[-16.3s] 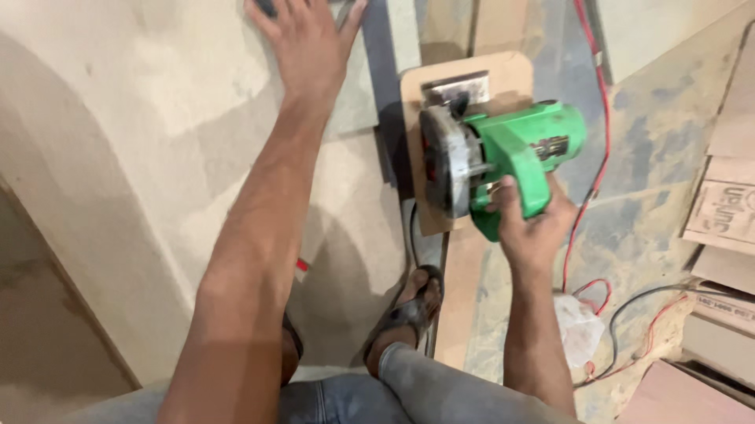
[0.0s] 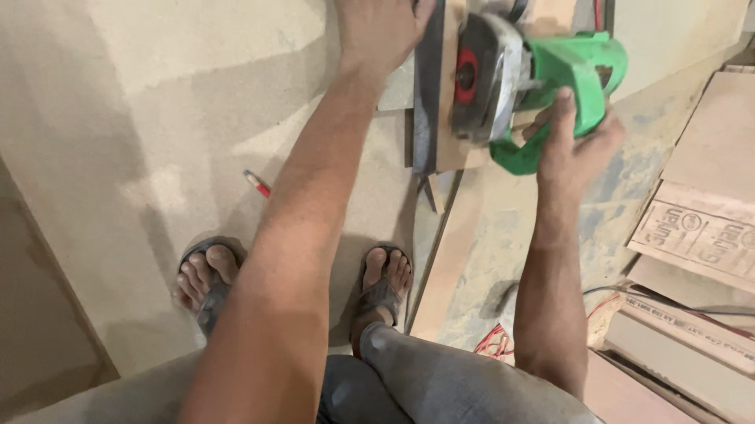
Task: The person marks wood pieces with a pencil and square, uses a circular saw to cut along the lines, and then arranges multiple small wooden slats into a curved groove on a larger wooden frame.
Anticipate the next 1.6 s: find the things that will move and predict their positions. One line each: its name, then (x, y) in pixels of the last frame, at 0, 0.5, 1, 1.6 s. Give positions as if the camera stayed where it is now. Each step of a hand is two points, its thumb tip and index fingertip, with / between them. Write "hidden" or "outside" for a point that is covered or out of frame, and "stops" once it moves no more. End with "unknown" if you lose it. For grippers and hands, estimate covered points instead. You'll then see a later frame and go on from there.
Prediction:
green circular saw with wooden base: (519, 82) (532, 32) (570, 28) (653, 84)
right hand: (565, 91)/(558, 93) (592, 1)/(590, 14) outside/(660, 10) (675, 116)/(668, 104)

